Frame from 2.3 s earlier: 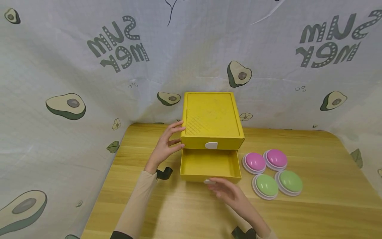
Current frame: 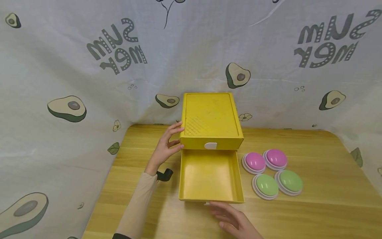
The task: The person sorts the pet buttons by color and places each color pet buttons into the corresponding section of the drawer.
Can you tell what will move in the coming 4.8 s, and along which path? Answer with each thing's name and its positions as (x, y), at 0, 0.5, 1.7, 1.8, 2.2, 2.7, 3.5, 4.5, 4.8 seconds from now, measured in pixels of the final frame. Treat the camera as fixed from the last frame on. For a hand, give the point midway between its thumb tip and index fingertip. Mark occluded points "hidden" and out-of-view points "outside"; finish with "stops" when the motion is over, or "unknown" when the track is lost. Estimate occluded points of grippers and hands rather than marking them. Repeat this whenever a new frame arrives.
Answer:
green pet button: (266, 186) (266, 186) (266, 186) (266, 186) (266, 186) (266, 186) (264, 186) (269, 182) (271, 178)
right hand: (223, 214) (241, 209) (283, 186) (282, 187) (282, 187) (281, 186) (276, 186) (281, 183) (283, 179)

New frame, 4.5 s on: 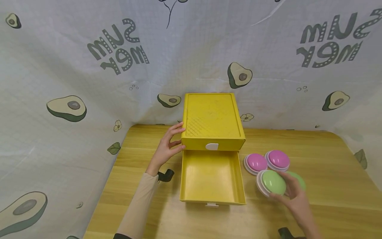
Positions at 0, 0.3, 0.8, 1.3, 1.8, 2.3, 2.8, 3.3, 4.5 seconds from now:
green pet button: (272, 183) (273, 179) (262, 176) (239, 176) (215, 179) (201, 180) (197, 182) (197, 187) (197, 187)
right hand: (283, 184) (285, 181) (275, 177) (252, 176) (226, 179) (208, 180) (204, 182) (202, 182) (253, 173)

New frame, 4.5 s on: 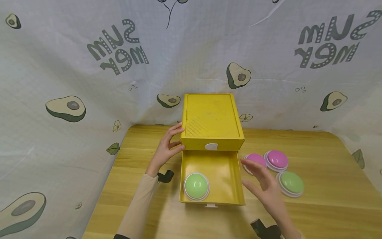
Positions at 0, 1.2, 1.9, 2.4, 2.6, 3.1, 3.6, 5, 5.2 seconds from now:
green pet button: (290, 183) (290, 183) (290, 183) (290, 183) (290, 183) (291, 183) (291, 183) (289, 169) (285, 168)
right hand: (252, 173) (293, 179) (301, 181) (304, 181) (303, 181) (302, 180) (300, 181) (299, 169) (295, 168)

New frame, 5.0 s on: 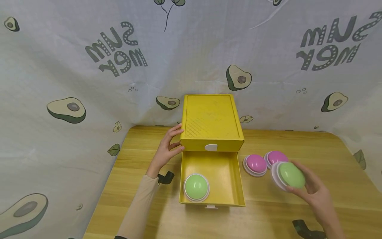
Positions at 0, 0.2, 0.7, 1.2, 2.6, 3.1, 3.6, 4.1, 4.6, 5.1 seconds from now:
green pet button: (288, 175) (284, 174) (274, 173) (263, 176) (228, 174) (225, 176) (223, 177) (222, 181) stops
right hand: (300, 176) (297, 175) (286, 175) (274, 177) (237, 174) (232, 174) (230, 176) (232, 175) (235, 175) (240, 179)

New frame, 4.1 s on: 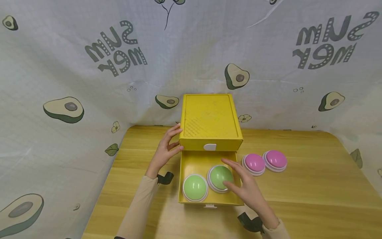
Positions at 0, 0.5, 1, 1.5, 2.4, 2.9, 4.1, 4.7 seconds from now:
yellow drawer with white handle: (209, 178) (209, 178) (209, 178) (209, 178) (209, 178) (210, 178) (209, 167) (209, 160)
right hand: (230, 173) (233, 173) (238, 177) (234, 203) (216, 224) (214, 222) (214, 191) (213, 177)

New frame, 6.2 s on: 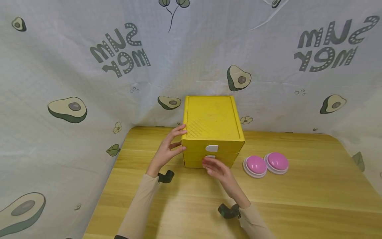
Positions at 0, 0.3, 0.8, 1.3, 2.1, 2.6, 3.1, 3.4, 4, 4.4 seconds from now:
yellow drawer with white handle: (209, 165) (209, 165) (209, 165) (209, 165) (209, 165) (209, 168) (209, 172) (210, 176) (211, 181) (211, 184)
right hand: (213, 166) (212, 165) (217, 172) (217, 174) (216, 171) (216, 177) (217, 186) (219, 194) (220, 206) (220, 212)

